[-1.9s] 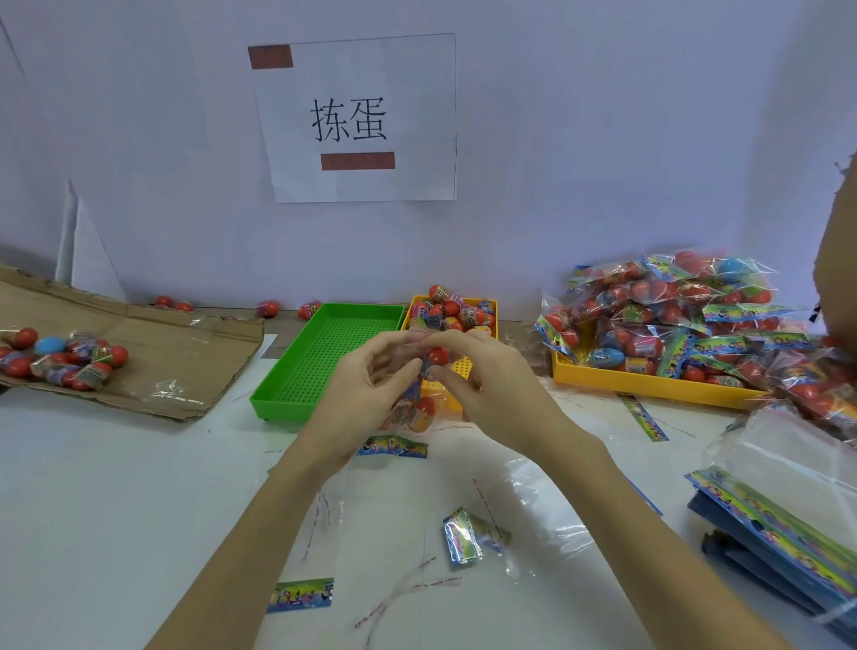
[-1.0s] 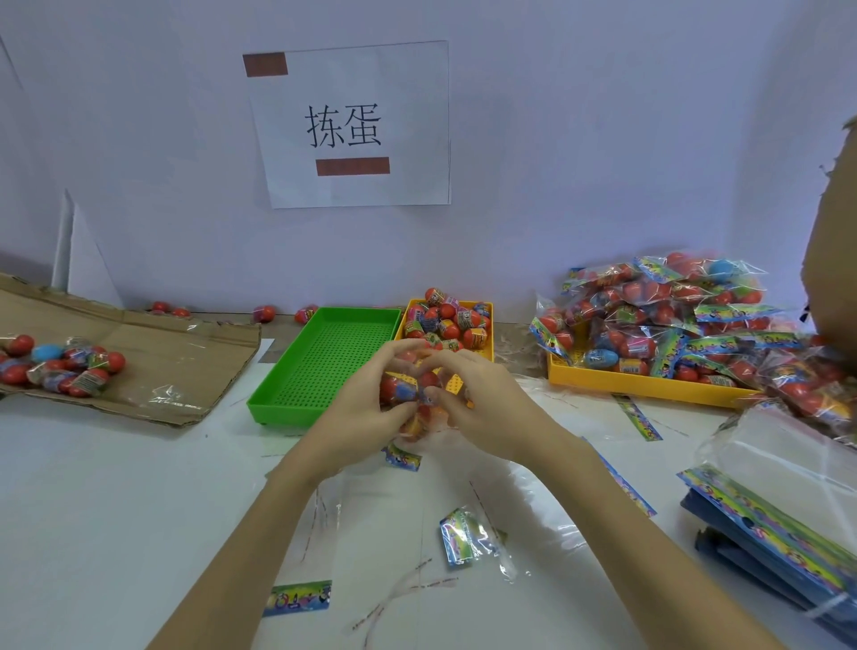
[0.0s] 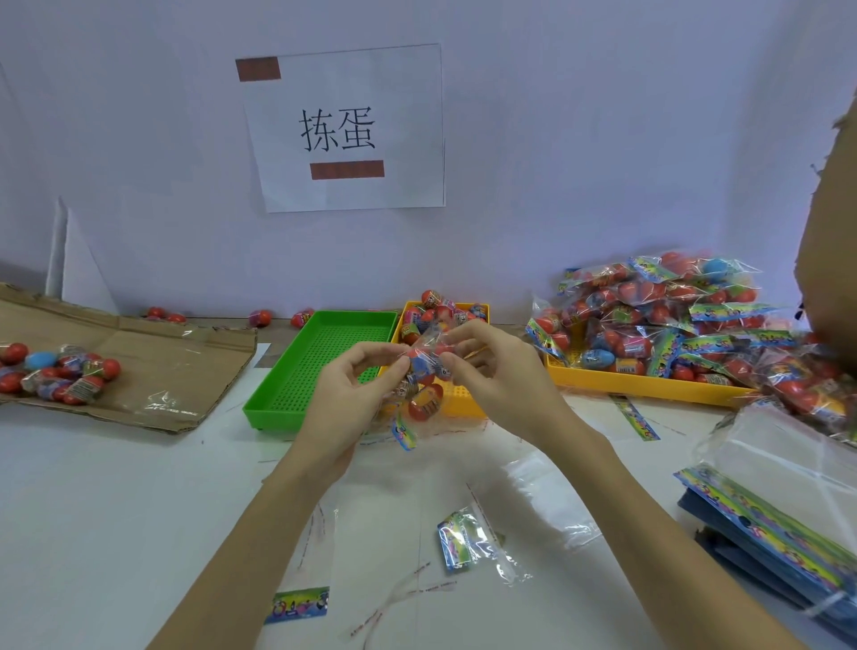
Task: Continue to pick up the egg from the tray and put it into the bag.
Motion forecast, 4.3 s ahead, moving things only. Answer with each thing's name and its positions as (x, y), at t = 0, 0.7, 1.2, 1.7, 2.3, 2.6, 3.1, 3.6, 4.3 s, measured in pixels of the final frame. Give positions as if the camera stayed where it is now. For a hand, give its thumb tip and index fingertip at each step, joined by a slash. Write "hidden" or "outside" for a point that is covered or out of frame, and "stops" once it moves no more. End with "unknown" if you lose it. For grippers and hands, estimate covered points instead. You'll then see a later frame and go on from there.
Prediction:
clear bag filled with toy eggs: (419, 382) (427, 386) (433, 401) (432, 394) (423, 424) (423, 427) (425, 433) stops
left hand: (406, 361)/(407, 352) (437, 389)/(408, 378) (433, 372)/(430, 371) (418, 361)/(418, 358) (410, 360)/(416, 360) (412, 363)/(426, 357) (420, 367)/(428, 357) (411, 370)/(427, 363) (421, 370)/(436, 359)
right hand: (444, 353)/(443, 344) (445, 351)/(458, 351) (447, 352)/(449, 349) (450, 347)/(445, 351) (424, 350)/(423, 342) (432, 355)/(429, 344) (435, 364)/(432, 353) (473, 342)/(477, 342) (432, 361)/(431, 344)

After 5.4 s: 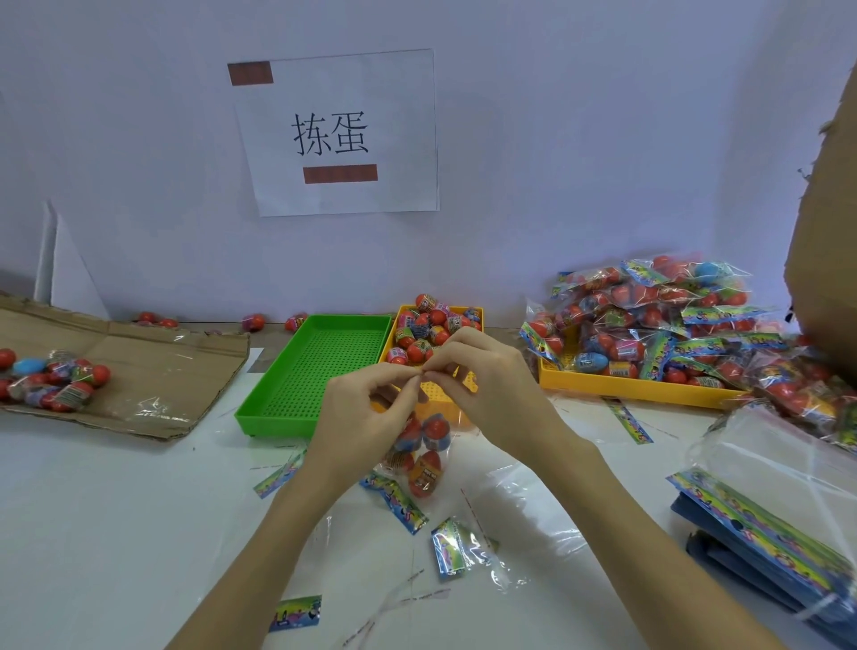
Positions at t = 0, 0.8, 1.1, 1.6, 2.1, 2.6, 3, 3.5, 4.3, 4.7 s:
clear bag filled with toy eggs: (416, 449) (419, 450) (414, 433) (401, 419) (406, 421) (427, 422) (428, 422) (437, 417) stops
thin adhesive backing strip: hidden hidden (466, 353) (496, 365) hidden hidden hidden (514, 420) (513, 426) (510, 426)
left hand: (414, 381)/(431, 375) (420, 383)/(435, 377) (393, 371)/(409, 370) (372, 362)/(388, 361) (379, 362)/(387, 361) (399, 391)/(404, 374) (391, 381)/(392, 376) (390, 384)/(396, 373) (400, 387)/(402, 379) (407, 392)/(400, 374)
right hand: (431, 371)/(428, 365) (444, 370)/(447, 367) (500, 339)/(506, 338) (500, 364)/(512, 373) (431, 374)/(434, 380) (450, 372)/(448, 373) (454, 371)/(452, 372) (470, 375)/(461, 374) (459, 373)/(457, 370) (461, 369)/(470, 355)

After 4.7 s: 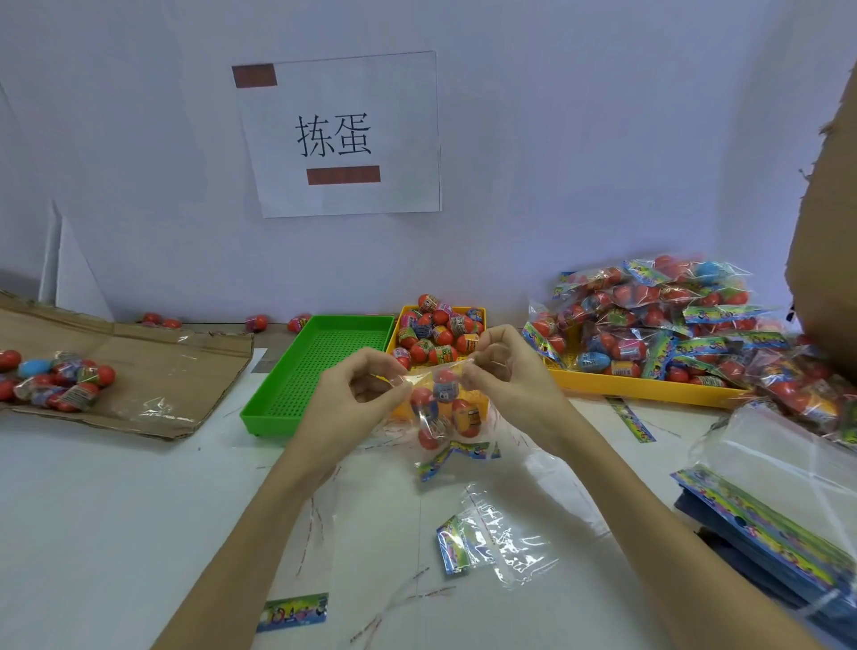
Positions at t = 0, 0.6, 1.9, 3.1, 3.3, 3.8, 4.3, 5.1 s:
clear bag filled with toy eggs: (446, 413) (433, 398) (441, 398) (429, 351) (431, 352) (430, 344) (431, 337) (449, 345)
thin adhesive backing strip: (514, 425) (511, 426) hidden (496, 408) (486, 412) (480, 414) (482, 411) (520, 396)
left hand: (411, 391)/(404, 374) (402, 363)/(402, 359) (417, 370)/(414, 378) (436, 397)/(413, 356) (438, 401)/(418, 354) (424, 381)/(408, 352) (419, 375)/(400, 321) (411, 371)/(399, 351)
right hand: (464, 369)/(474, 354) (448, 363)/(447, 362) (458, 347)/(454, 355) (473, 331)/(458, 360) (485, 337)/(472, 372) (484, 332)/(465, 367) (477, 330)/(456, 395) (463, 366)/(437, 356)

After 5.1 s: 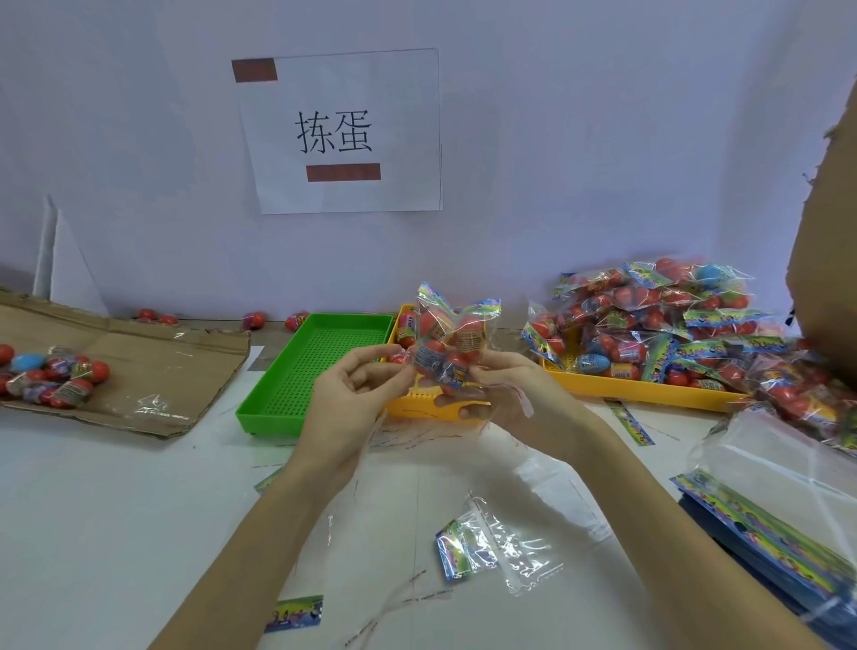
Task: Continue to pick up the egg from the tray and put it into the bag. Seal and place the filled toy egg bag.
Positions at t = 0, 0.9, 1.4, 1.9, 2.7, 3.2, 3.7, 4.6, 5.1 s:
clear bag filled with toy eggs: (449, 346) (419, 357) (427, 380) (485, 354) (502, 321) stops
thin adhesive backing strip: (520, 398) hidden hidden hidden hidden hidden (468, 406) (417, 370) (448, 381)
left hand: (410, 371)/(398, 351) (386, 354)/(388, 358) (402, 357)/(399, 360) (399, 352)/(395, 348) (426, 373)/(430, 372) (469, 417)/(465, 402) (466, 413)/(460, 399) (407, 370)/(400, 364) (437, 389)/(438, 386)
right hand: (462, 366)/(436, 357) (446, 369)/(430, 364) (456, 346)/(439, 348) (515, 323)/(501, 332) (516, 320)/(476, 331) (519, 334)/(466, 334) (524, 333)/(480, 324) (424, 358)/(427, 356) (451, 368)/(453, 363)

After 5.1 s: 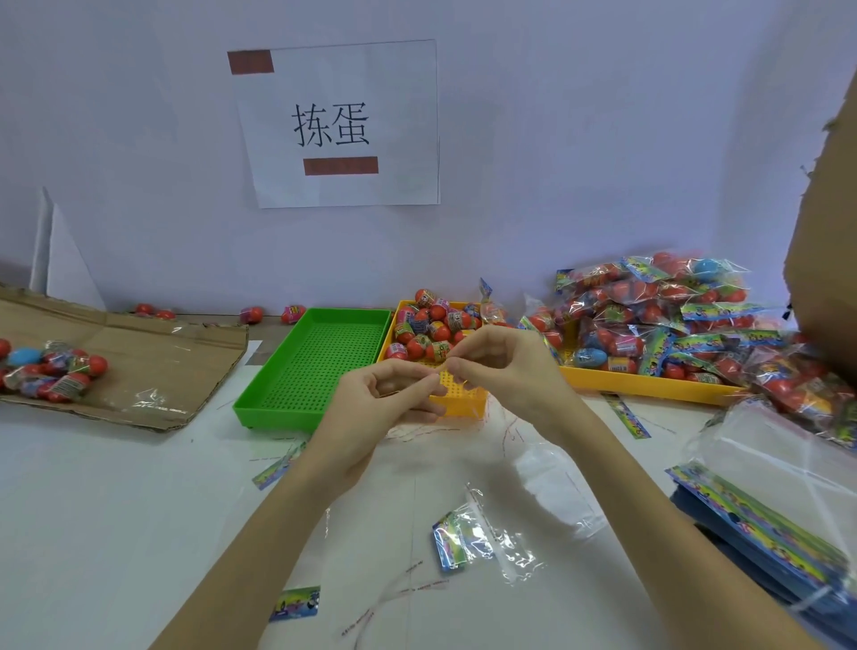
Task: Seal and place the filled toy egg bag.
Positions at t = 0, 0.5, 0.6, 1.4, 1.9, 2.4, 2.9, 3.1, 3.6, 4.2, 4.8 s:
clear bag with colorful header: (558, 488) (558, 488) (558, 488) (558, 488) (491, 417) (467, 375) (458, 369) (454, 377) (452, 414) (434, 416) (434, 411)
thin adhesive backing strip: (445, 374) (500, 378) (503, 384) hidden hidden hidden hidden hidden hidden hidden hidden
left hand: (434, 382)/(435, 379) (458, 445)/(454, 438) (459, 445)/(455, 443) (527, 512)/(522, 509) (420, 352)/(426, 389) (431, 367)/(410, 392) (433, 363)/(395, 317) (451, 378)/(434, 352) (429, 380)/(429, 378) (427, 374)/(404, 385) (450, 406)/(439, 349)
right hand: (448, 362)/(450, 357) (517, 366)/(504, 363) (515, 357)/(505, 355) (497, 371)/(497, 396) (475, 375)/(461, 375) (460, 336)/(452, 331) (469, 361)/(445, 331) (463, 367)/(440, 339) (464, 328)/(470, 293) (430, 365)/(440, 358) (435, 357)/(438, 361)

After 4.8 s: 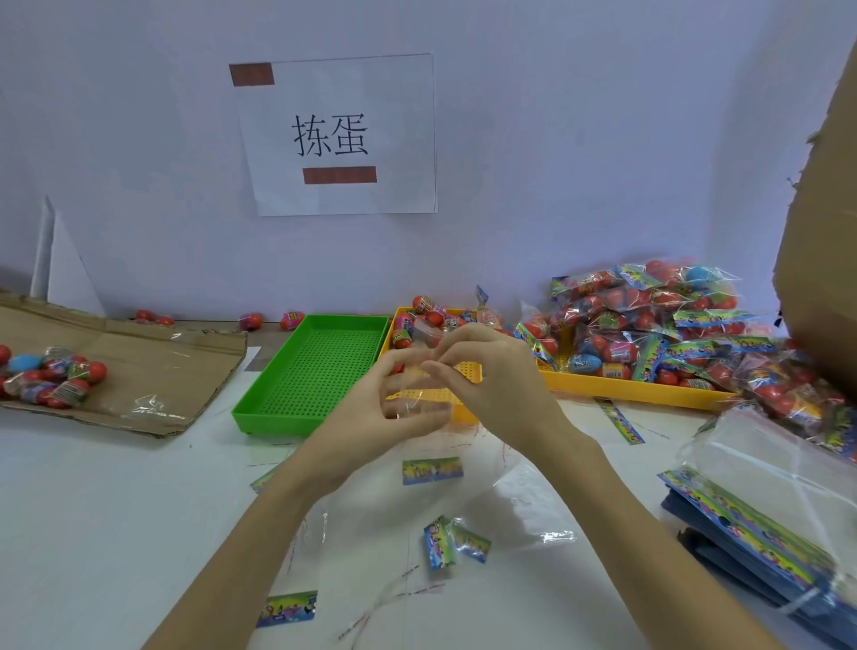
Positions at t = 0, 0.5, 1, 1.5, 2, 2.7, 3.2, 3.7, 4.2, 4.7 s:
clear bag with colorful header: (428, 415) (420, 432) (423, 422) (408, 435) (360, 389) (395, 421) (404, 427) (387, 448) (342, 396) (345, 431)
red wrapped toy egg: hidden hidden hidden hidden hidden (446, 332) (418, 370) (377, 387) (343, 402) (345, 447)
left hand: (446, 412)/(435, 355) (428, 414)/(439, 368) (442, 449)/(443, 387) (439, 427)/(436, 385) (393, 381)/(381, 356) (424, 411)/(418, 370) (439, 394)/(434, 370) (419, 397)/(421, 392) (350, 337)/(347, 349) (350, 354)/(361, 362)
right hand: (432, 363)/(434, 367) (410, 384)/(417, 381) (433, 370)/(431, 389) (431, 334)/(416, 375) (441, 358)/(423, 332) (448, 339)/(461, 320) (422, 379)/(426, 349) (408, 390)/(394, 388) (417, 370)/(400, 356) (388, 371)/(387, 349)

